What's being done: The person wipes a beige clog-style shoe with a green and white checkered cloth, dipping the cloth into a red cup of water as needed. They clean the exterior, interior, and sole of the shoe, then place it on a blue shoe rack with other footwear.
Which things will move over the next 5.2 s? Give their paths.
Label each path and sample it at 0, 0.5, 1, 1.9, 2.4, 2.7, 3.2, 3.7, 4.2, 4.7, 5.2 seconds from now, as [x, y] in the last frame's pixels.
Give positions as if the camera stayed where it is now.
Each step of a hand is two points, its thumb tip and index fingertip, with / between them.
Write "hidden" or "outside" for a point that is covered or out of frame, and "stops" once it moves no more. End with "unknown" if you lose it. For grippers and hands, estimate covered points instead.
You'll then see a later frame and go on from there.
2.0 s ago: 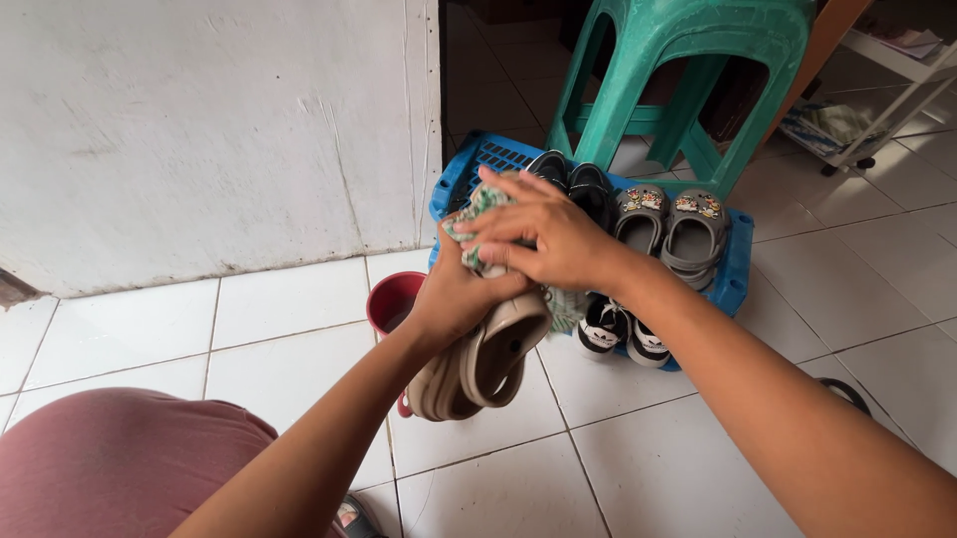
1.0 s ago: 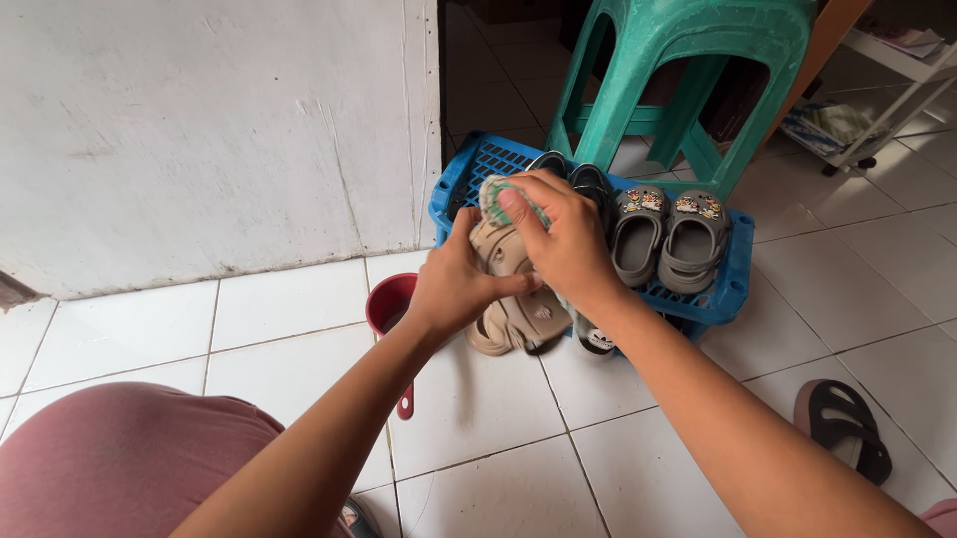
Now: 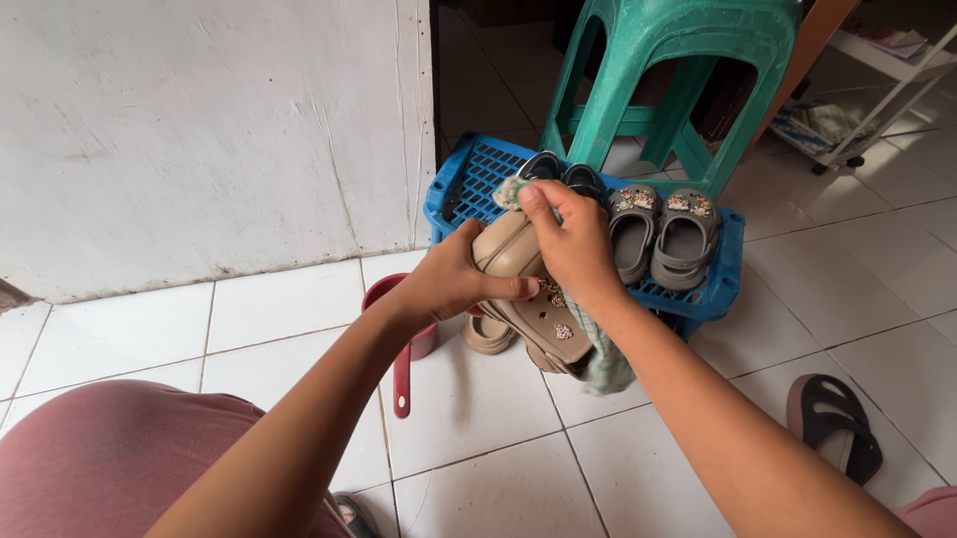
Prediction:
beige clog with gold chain: [526, 281] [518, 247] [538, 251] [538, 239] [532, 247] [528, 228] [537, 209] [507, 171] [545, 212] [548, 215] [586, 216]
green and white checkered cloth: [595, 329] [591, 300] [598, 321] [578, 341] [545, 313] [567, 316] [589, 299] [608, 250] [591, 259] [656, 232] [643, 292]
left hand: [527, 293]/[497, 248] [527, 288]/[499, 234] [541, 288]/[513, 220] [528, 297]/[501, 227] [529, 295]/[502, 226] [520, 283]/[492, 218] [536, 263]/[499, 200] [486, 216]/[458, 176] [525, 267]/[502, 195] [521, 261]/[504, 195] [559, 284]/[539, 210]
right hand: [523, 192]/[513, 194] [562, 185]/[548, 182] [578, 183]/[574, 197] [576, 201]/[557, 172] [583, 185]/[568, 159] [542, 212]/[522, 181] [584, 154]/[570, 129] [707, 132]/[686, 150] [593, 138]/[584, 122] [592, 154]/[567, 133] [675, 118]/[663, 114]

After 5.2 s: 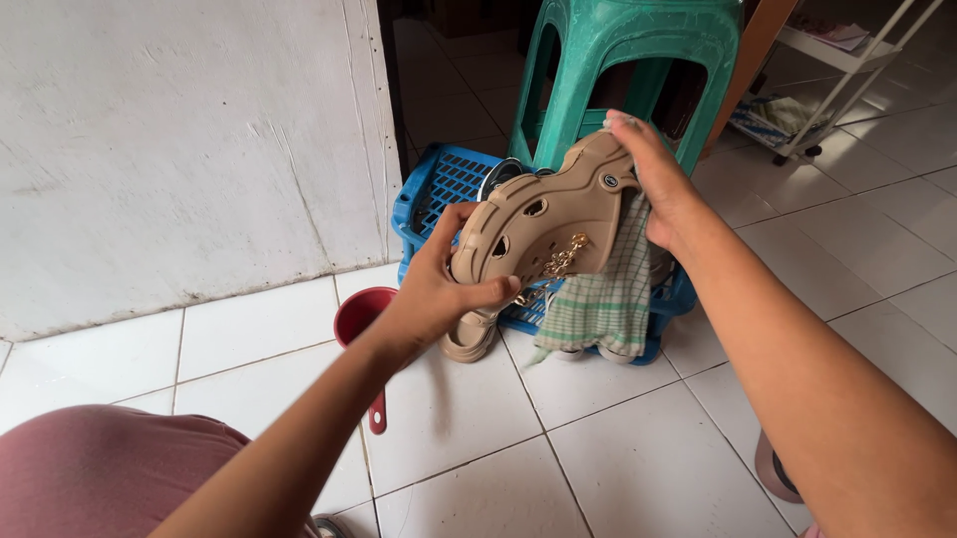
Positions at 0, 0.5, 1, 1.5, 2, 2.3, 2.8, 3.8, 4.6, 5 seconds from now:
beige clog with gold chain: [541, 221] [519, 239] [498, 270] [512, 277] [513, 285] [514, 277] [503, 282] [496, 231] [484, 257] [490, 260]
green and white checkered cloth: [606, 291] [586, 268] [564, 289] [597, 292] [590, 282] [602, 308] [574, 282] [569, 309] [568, 298] [569, 226]
left hand: [513, 289]/[494, 218] [517, 313]/[484, 204] [515, 310]/[483, 248] [519, 324]/[497, 261] [520, 330]/[497, 264] [519, 334]/[497, 257] [506, 327]/[483, 250] [487, 244]/[487, 213] [489, 243]/[482, 229] [499, 251]/[484, 238]
right hand: [621, 122]/[612, 118] [568, 137]/[571, 129] [493, 211]/[474, 167] [524, 158]/[513, 139] [542, 208]/[514, 186] [549, 163]/[528, 132] [507, 200]/[491, 186] [569, 163]/[534, 145] [454, 214]/[436, 182] [564, 135]/[541, 125]

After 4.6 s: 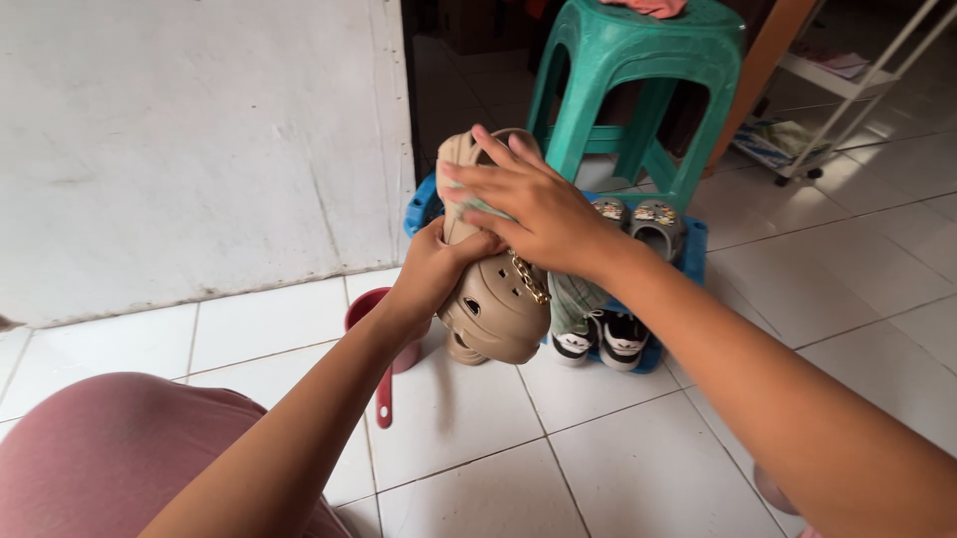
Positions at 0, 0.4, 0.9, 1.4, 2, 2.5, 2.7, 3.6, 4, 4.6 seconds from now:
beige clog with gold chain: [493, 257] [499, 260] [486, 260] [515, 241] [531, 239] [522, 255] [509, 267] [543, 264] [504, 277] [475, 266]
green and white checkered cloth: [573, 296] [574, 229] [546, 297] [588, 272] [600, 207] [579, 265] [562, 267] [606, 248] [587, 268] [497, 309]
left hand: [499, 242]/[492, 231] [508, 251]/[493, 240] [516, 279]/[481, 239] [531, 273]/[485, 215] [529, 255]/[513, 223] [531, 244]/[512, 209] [515, 225]/[500, 219] [515, 220]/[482, 208] [475, 225]/[469, 232] [453, 201]/[447, 202]
right hand: [467, 215]/[450, 185] [571, 143]/[549, 135] [494, 191]/[514, 169] [548, 168]/[554, 208] [602, 127]/[576, 164] [527, 163]/[541, 207] [529, 157]/[543, 203] [618, 125]/[590, 167] [635, 143]/[602, 167] [465, 299]/[485, 297]

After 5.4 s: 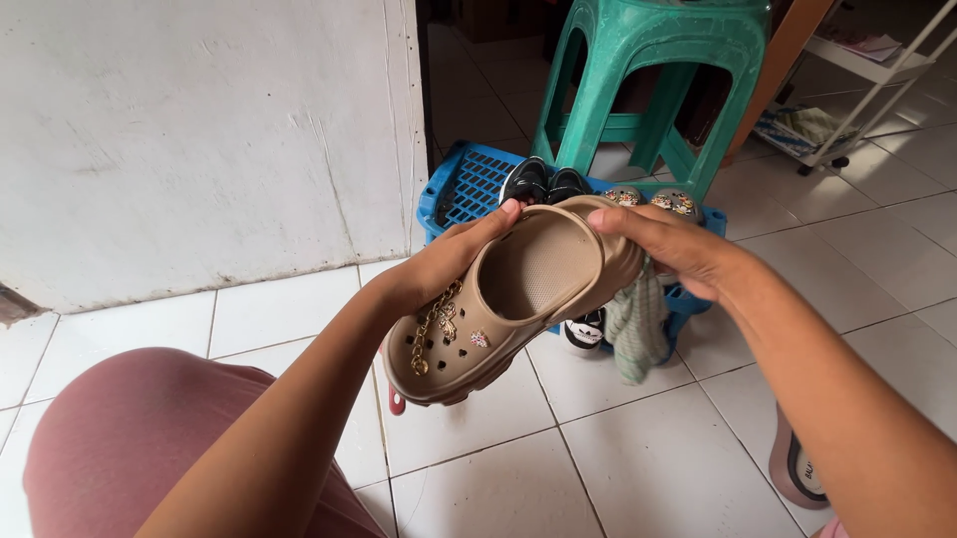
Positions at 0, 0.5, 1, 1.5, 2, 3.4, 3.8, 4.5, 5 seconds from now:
beige clog with gold chain: [511, 291] [555, 206] [515, 158] [438, 200] [482, 190] [464, 209] [469, 221] [484, 216] [492, 209]
green and white checkered cloth: [637, 317] [589, 321] [564, 298] [587, 272] [487, 212] [519, 223] [516, 234] [482, 203] [500, 199]
left hand: [512, 205]/[530, 215] [532, 235]/[504, 196] [493, 204]/[497, 220] [427, 169]/[453, 183] [423, 165]/[499, 183] [400, 171]/[465, 185] [425, 182]/[469, 198] [439, 177]/[484, 195] [445, 172]/[500, 192]
right hand: [599, 212]/[577, 215] [612, 185]/[615, 175] [608, 166]/[591, 163] [622, 213]/[656, 157] [485, 222]/[481, 190] [593, 188]/[577, 206] [492, 163]/[483, 196] [490, 250]/[477, 220] [517, 229]/[494, 160]

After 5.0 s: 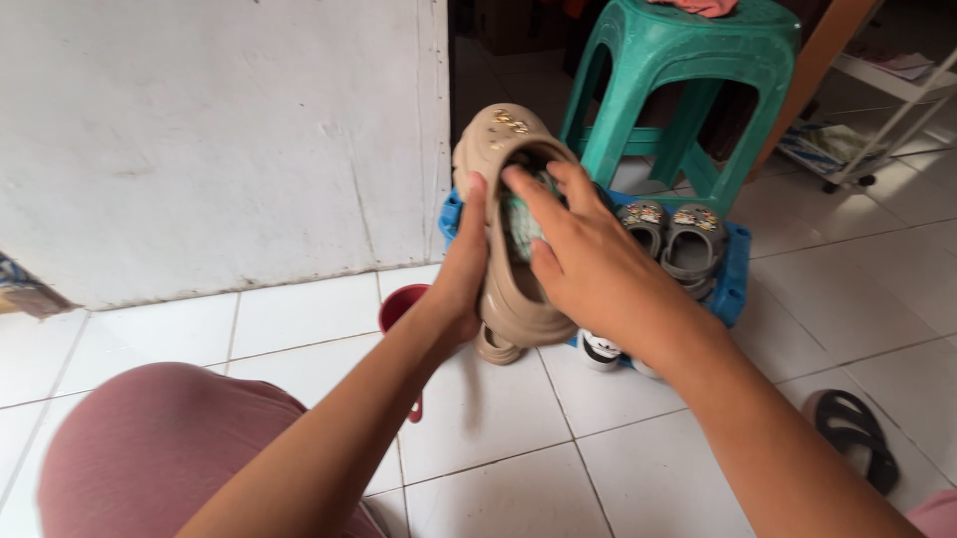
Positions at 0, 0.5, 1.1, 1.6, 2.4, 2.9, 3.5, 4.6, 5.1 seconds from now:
beige clog with gold chain: [516, 221] [515, 234] [440, 208] [490, 224] [452, 209] [489, 215] [557, 229] [575, 245] [621, 253]
green and white checkered cloth: [526, 212] [489, 210] [448, 207] [474, 187] [471, 228] [660, 154] [620, 172] [732, 245] [777, 260]
left hand: [471, 183]/[522, 204] [467, 194]/[506, 220] [397, 172]/[461, 179] [431, 192]/[495, 208] [422, 171]/[472, 186] [464, 187]/[495, 207] [565, 268]/[525, 227] [550, 312]/[596, 229] [535, 226]/[544, 241]
right hand: [543, 244]/[521, 174] [515, 245]/[504, 239] [476, 234]/[445, 223] [483, 227]/[472, 215] [490, 234]/[477, 230] [744, 120]/[680, 119] [614, 139]/[612, 107] [716, 213]/[645, 208] [770, 233]/[704, 228]

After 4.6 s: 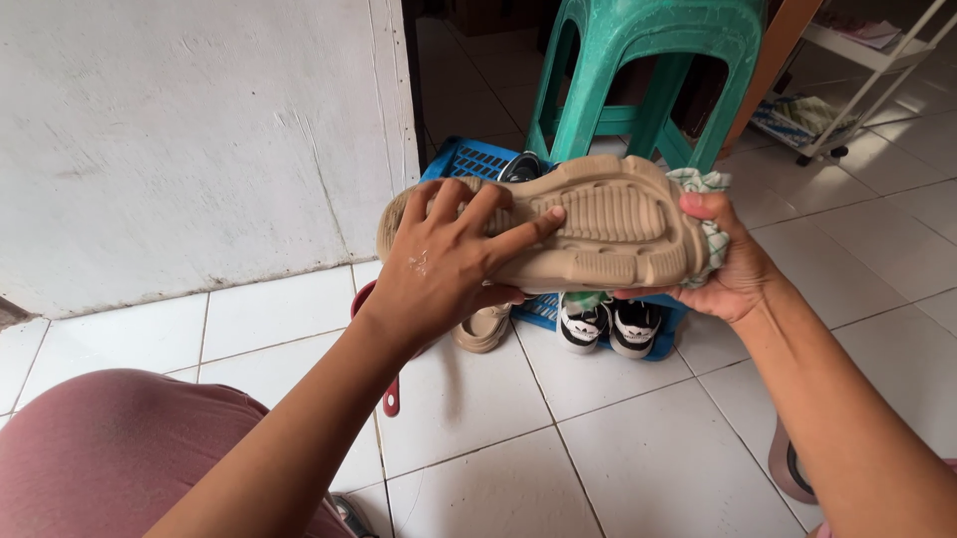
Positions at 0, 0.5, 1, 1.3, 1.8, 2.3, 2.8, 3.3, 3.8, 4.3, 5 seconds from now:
beige clog with gold chain: [546, 232] [595, 238] [549, 257] [533, 260] [507, 236] [505, 237] [507, 246] [508, 241] [501, 219] [494, 231] [495, 237]
green and white checkered cloth: [706, 224] [754, 237] [611, 221] [535, 207] [507, 211] [543, 126] [482, 233] [496, 232] [492, 215] [495, 216] [493, 230]
left hand: [523, 302]/[565, 214] [501, 214]/[516, 229] [526, 221]/[520, 219] [423, 178]/[499, 193] [405, 183]/[444, 182] [409, 198]/[434, 183] [416, 185]/[442, 180] [403, 196]/[424, 185] [396, 192]/[416, 184] [398, 186]/[419, 183] [401, 197]/[423, 190]
right hand: [686, 192]/[619, 191] [745, 210]/[682, 208] [672, 161]/[618, 137] [572, 144]/[568, 84] [526, 149]/[518, 145] [562, 25]/outside [405, 181]/[413, 169] [393, 240]/[385, 224] [386, 236]/[409, 226] [392, 190]/[427, 179] [386, 225]/[407, 200]

